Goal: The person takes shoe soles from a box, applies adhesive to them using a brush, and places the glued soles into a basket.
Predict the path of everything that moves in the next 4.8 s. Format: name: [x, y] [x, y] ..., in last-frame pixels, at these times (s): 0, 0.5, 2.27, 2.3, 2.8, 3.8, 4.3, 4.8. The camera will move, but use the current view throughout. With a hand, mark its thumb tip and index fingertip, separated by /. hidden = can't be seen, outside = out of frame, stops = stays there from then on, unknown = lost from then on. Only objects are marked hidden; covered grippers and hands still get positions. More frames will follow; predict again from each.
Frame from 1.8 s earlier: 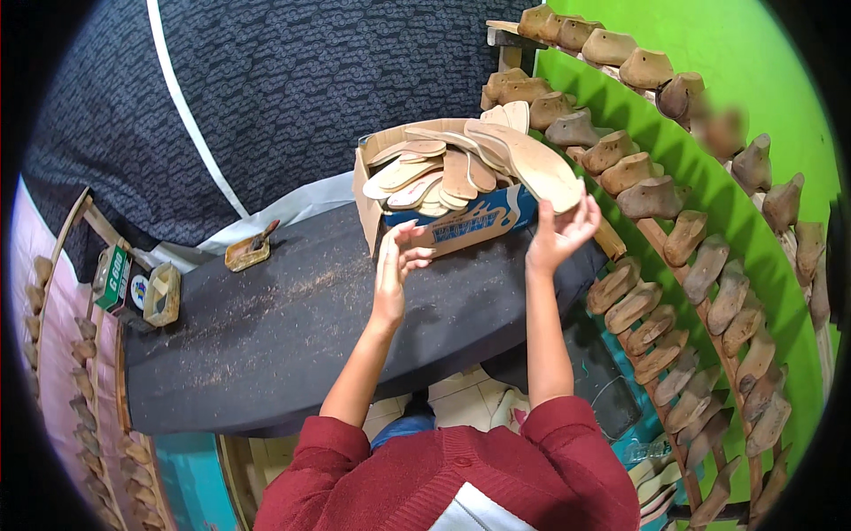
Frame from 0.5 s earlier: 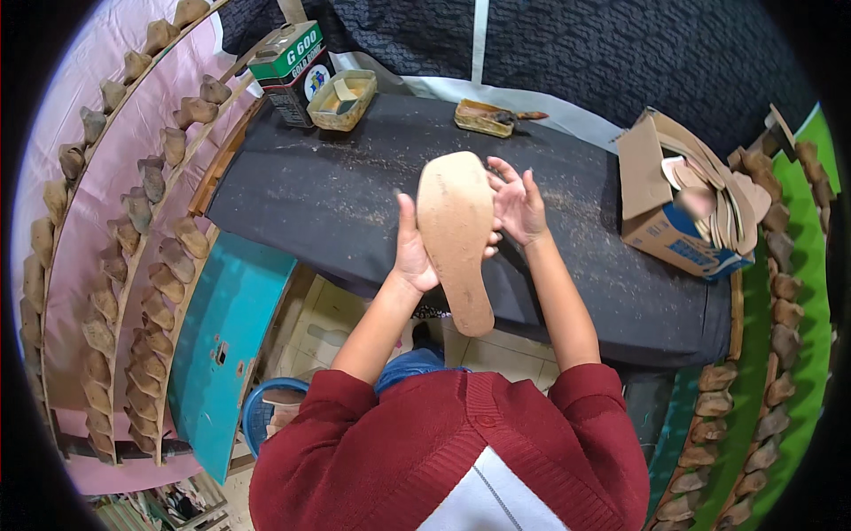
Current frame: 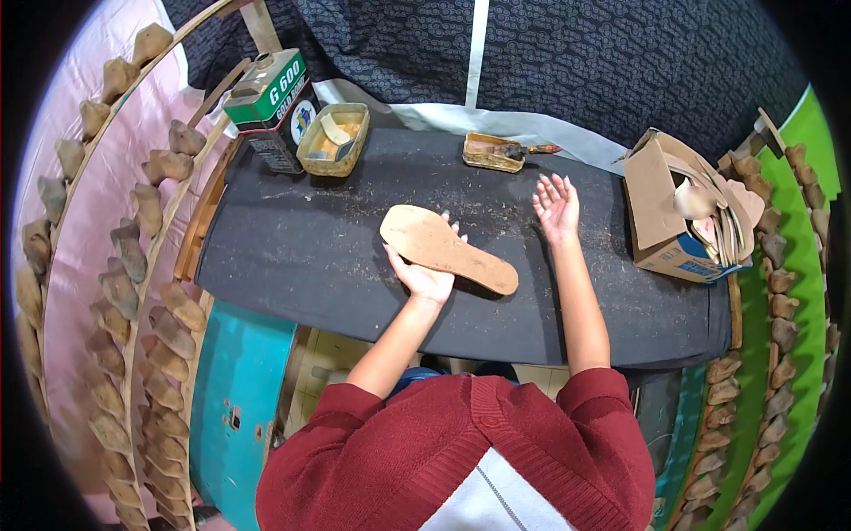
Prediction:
tan shoe sole: [444, 250] [440, 260] [448, 214] stops
glue brush: [523, 150] [524, 153] [526, 167] [519, 170] [469, 177] [506, 211] [472, 189] [505, 211]
left hand: [385, 243]/[428, 213] [365, 234]/[408, 209] [393, 185]/[421, 169] [392, 184]/[421, 168] stops
right hand: [568, 179]/[554, 177] [557, 145]/[550, 150] [569, 162]/[558, 165] [565, 165]/[554, 168] [510, 165]/[503, 166] [548, 213]/[543, 212] [496, 187]/[499, 183] [531, 206]/[531, 209]

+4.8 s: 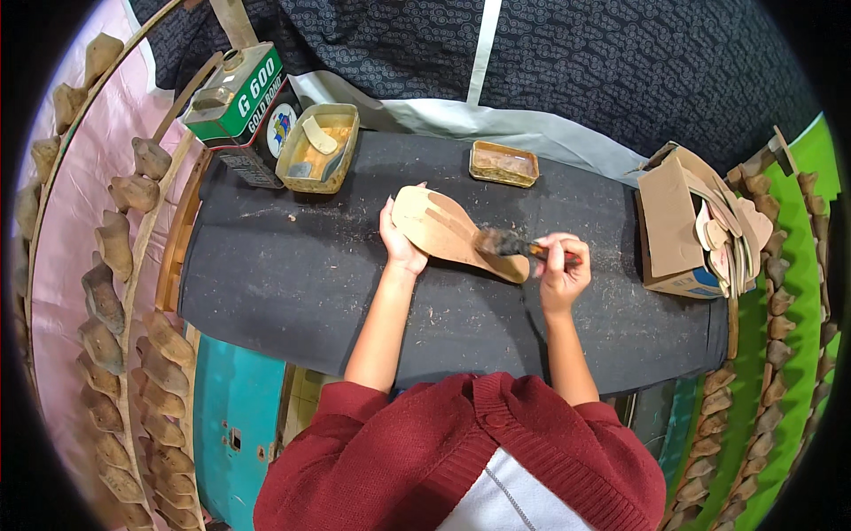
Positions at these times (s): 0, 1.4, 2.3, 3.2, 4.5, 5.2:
glue brush: [524, 248] [472, 198] [453, 219] [474, 250] [504, 134] [510, 194]
right hand: [554, 244]/[554, 248] [483, 187]/[498, 186] [475, 210]/[486, 210] [487, 239]/[499, 237] [504, 107]/[516, 107] [553, 182]/[558, 186]

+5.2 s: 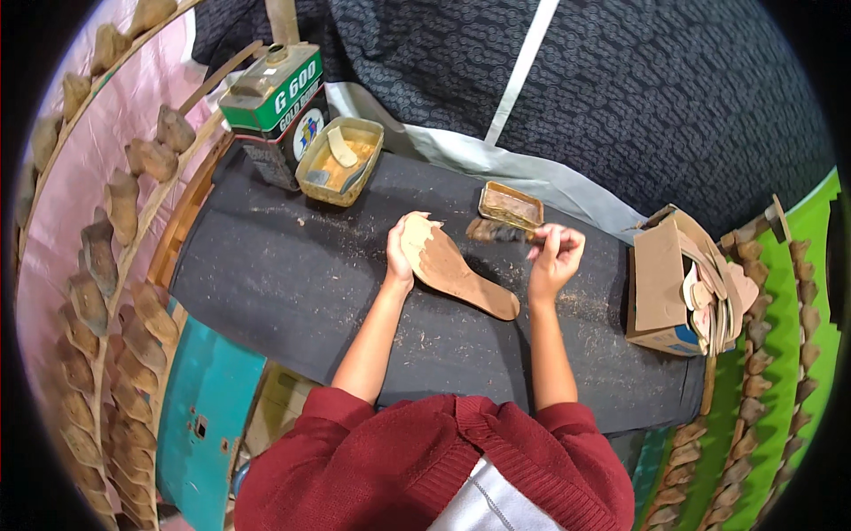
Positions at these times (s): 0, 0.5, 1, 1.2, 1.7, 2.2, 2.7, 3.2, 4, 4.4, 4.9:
glue brush: [515, 235] [462, 261] [489, 297] [477, 280] [486, 296] [460, 261] [511, 297] [499, 275] [523, 279] [553, 230] [528, 203]
right hand: [556, 229]/[560, 234] [492, 258]/[502, 259] [510, 292]/[521, 293] [500, 277]/[512, 278] [501, 291]/[512, 293] [480, 255]/[491, 256] [525, 286]/[536, 288] [520, 265]/[528, 268] [544, 260]/[550, 265] [578, 215]/[582, 219] [547, 193]/[555, 197]

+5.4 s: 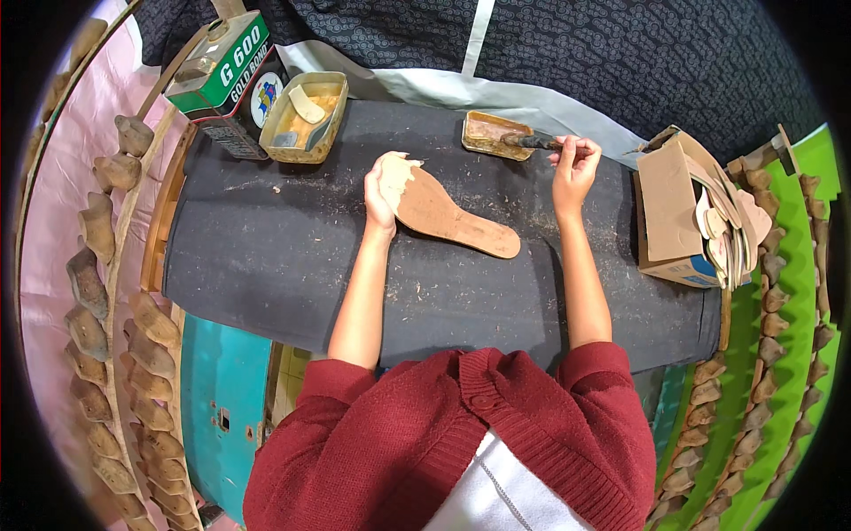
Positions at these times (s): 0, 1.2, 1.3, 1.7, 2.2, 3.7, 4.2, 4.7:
glue brush: [544, 142] [510, 238] [508, 239] [524, 245] [546, 252] [533, 259] [535, 262] [551, 243]
right hand: [572, 140]/[575, 142] [535, 237]/[542, 235] [531, 235]/[538, 235] [549, 233]/[554, 235] [564, 234]/[567, 241] [561, 250]/[558, 253] [569, 252]/[567, 255] [591, 230]/[586, 235]

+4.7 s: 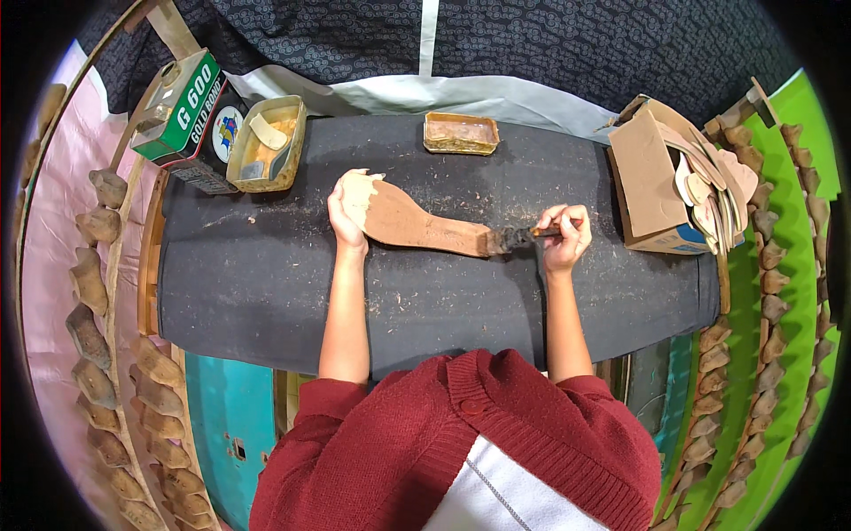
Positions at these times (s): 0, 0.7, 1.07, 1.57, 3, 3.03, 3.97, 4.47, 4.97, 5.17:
glue brush: [527, 235] [534, 176] [497, 127] [473, 124] [521, 166] [516, 171] [498, 209] [537, 221] [516, 218] [542, 225]
right hand: [566, 215]/[562, 221] [584, 166]/[577, 167] [528, 121]/[525, 123] [466, 123]/[477, 118] [564, 162]/[557, 158] [564, 165]/[556, 162] [546, 193]/[537, 194] [582, 198]/[574, 201] [560, 195]/[551, 198] [579, 198]/[572, 201]

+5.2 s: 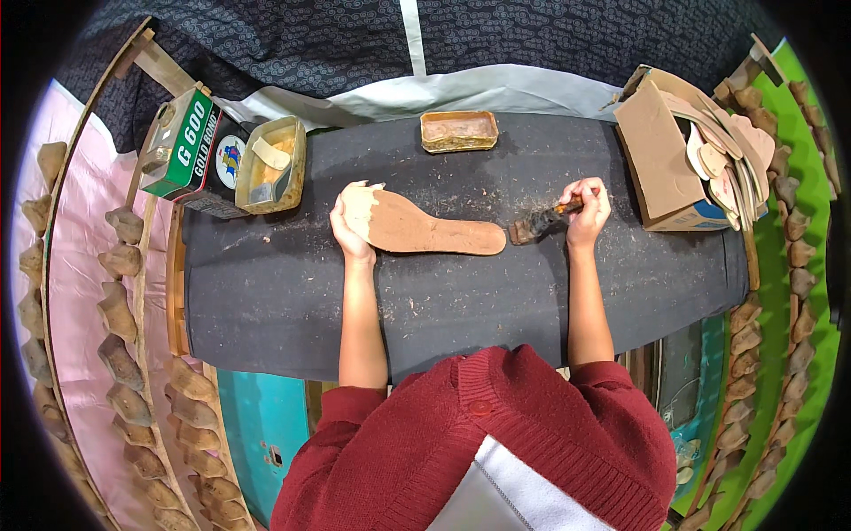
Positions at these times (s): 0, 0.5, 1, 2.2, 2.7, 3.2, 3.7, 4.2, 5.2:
glue brush: [551, 216] [544, 213] [547, 220] [540, 221] [550, 221] [531, 233] [546, 226] [544, 227] [480, 120]
right hand: [587, 184]/[580, 188] [586, 187]/[578, 191] [589, 191]/[582, 197] [580, 196]/[574, 198] [591, 196]/[583, 199] [575, 200]/[564, 204] [590, 195]/[581, 199] [588, 189]/[578, 194] [522, 104]/[513, 102]

